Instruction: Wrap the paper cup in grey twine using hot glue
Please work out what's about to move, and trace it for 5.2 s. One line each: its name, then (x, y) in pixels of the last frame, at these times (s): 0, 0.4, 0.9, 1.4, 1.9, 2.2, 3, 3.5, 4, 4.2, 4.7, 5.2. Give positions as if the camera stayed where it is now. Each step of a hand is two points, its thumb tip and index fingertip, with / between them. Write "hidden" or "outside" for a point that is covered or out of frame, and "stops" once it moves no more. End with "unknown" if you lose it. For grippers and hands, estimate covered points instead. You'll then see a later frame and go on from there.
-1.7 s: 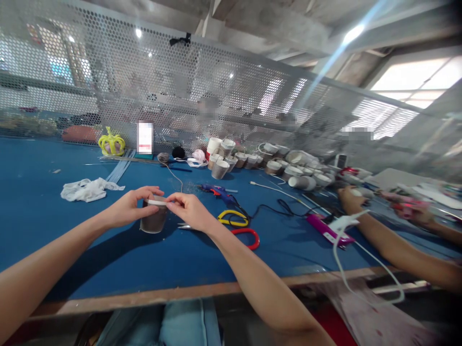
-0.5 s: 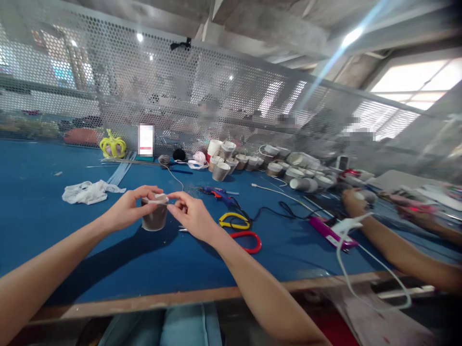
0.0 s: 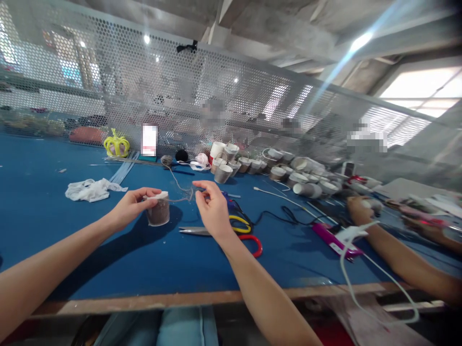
blue hot glue gun: (227, 198) (227, 198) (227, 198) (227, 198) (227, 198) (227, 198) (220, 196) (218, 196) (224, 175) (203, 189) (190, 203) (189, 204)
left hand: (159, 198)/(155, 204) (160, 199)/(156, 204) (160, 201)/(156, 205) (159, 202)/(156, 205) (160, 205)/(158, 206) (159, 208)/(156, 212) (158, 210)/(152, 214) (162, 210)/(161, 211) (160, 203)/(156, 208) (160, 201)/(158, 205) (160, 201)/(156, 206) (160, 202)/(154, 206)
right hand: (197, 192)/(190, 188) (177, 204)/(173, 200) (172, 215)/(169, 211) (167, 220)/(175, 221) (167, 213)/(170, 210) (164, 221)/(166, 223) (205, 187)/(199, 187) (221, 203)/(221, 203) (214, 187)/(214, 186) (196, 198)/(193, 203) (187, 212)/(187, 215) (186, 213)/(186, 215)

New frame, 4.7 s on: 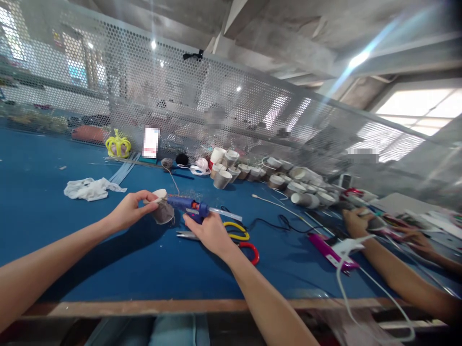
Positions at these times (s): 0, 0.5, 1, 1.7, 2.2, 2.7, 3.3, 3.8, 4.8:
right hand: (186, 216)/(185, 220) (185, 217)/(184, 219) (184, 218)/(183, 219) (187, 215)/(188, 219) (188, 211)/(191, 222) (187, 215)/(188, 220) (183, 219)/(184, 226) (189, 212)/(195, 226) (188, 215)/(191, 226)

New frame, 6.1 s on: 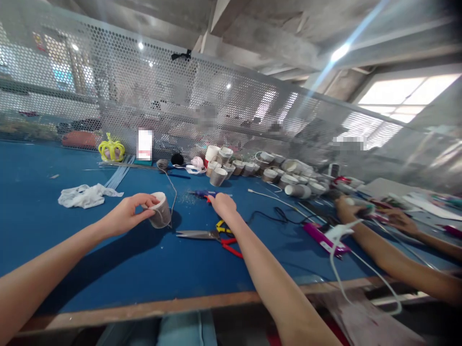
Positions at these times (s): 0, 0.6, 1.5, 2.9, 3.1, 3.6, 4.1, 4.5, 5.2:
twine-wrapped paper cup: (160, 210) (160, 213) (165, 231) (162, 237) (162, 240) (159, 241) (158, 240) (157, 241) (159, 223)
blue hot glue gun: (206, 196) (215, 200) stops
left hand: (155, 211)/(153, 212) (158, 213)/(156, 214) (160, 221)/(156, 226) (158, 230)/(158, 225) (162, 230)/(161, 227) (166, 230)/(161, 232) (166, 226)/(163, 231) (165, 224)/(160, 231) (162, 216)/(157, 223)
right hand: (209, 196)/(213, 201) (168, 217)/(171, 220) (179, 213)/(181, 217) (178, 219)/(177, 221) (174, 222)/(174, 225) (174, 222)/(167, 225) (172, 226)/(168, 226) (167, 225)/(165, 224) (211, 194)/(213, 192)

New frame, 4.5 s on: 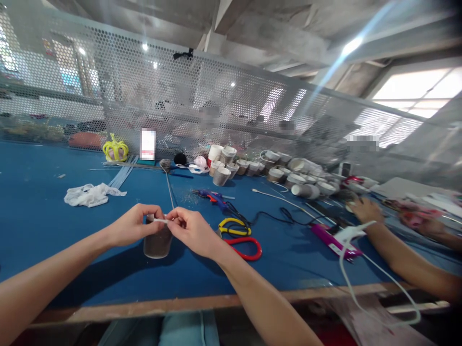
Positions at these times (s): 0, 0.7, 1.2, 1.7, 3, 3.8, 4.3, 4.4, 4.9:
twine-wrapped paper cup: (158, 239) (161, 222) stops
blue hot glue gun: (217, 199) (217, 199) (208, 194) (216, 177) (194, 209) stops
left hand: (166, 222)/(161, 229) (163, 215)/(158, 222) (159, 215)/(155, 222) (160, 214)/(155, 221) (159, 209)/(154, 216) stops
right hand: (168, 224)/(165, 223) (213, 193)/(215, 191) (215, 201)/(219, 195) (215, 189)/(215, 188) (189, 220)/(197, 229) stops

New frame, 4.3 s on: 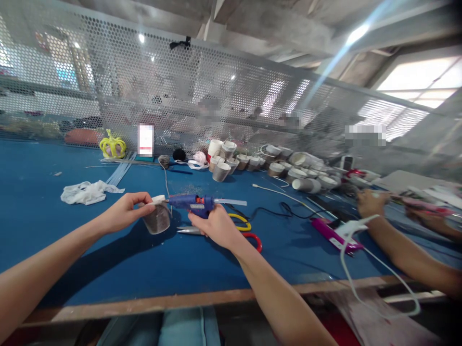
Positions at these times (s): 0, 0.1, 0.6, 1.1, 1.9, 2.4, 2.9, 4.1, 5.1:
blue hot glue gun: (194, 204) (194, 205) (192, 205) (195, 204) (194, 205) (193, 207) (197, 202) (210, 190) (208, 196)
right hand: (190, 215)/(196, 225) (189, 216)/(196, 225) (190, 216)/(197, 225) (192, 215)/(198, 223) (189, 217)/(196, 226) (189, 218)/(196, 226) (193, 215)/(198, 222) (201, 199)/(204, 205) (166, 218)/(170, 214)

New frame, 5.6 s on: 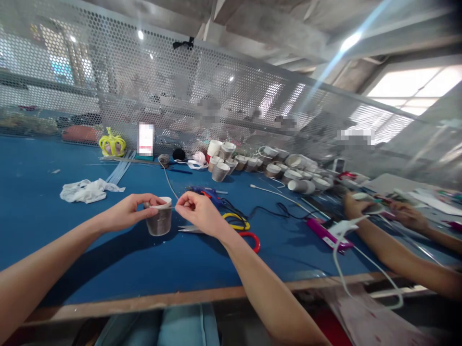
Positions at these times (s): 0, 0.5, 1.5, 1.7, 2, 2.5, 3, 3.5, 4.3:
left hand: (160, 208)/(156, 215) (159, 211)/(158, 215) (158, 214)/(158, 208) (163, 215)/(162, 210) (160, 213)/(163, 207) (159, 212)/(162, 208) (157, 210)/(155, 215) (160, 211)/(155, 216) (156, 216)/(152, 219)
right hand: (177, 208)/(180, 209) (176, 208)/(181, 211) (172, 205)/(165, 203) (170, 205)/(162, 202) (168, 206)/(160, 203) (167, 207)/(159, 204) (165, 209)/(157, 206) (169, 208)/(163, 205) (167, 188)/(159, 188)

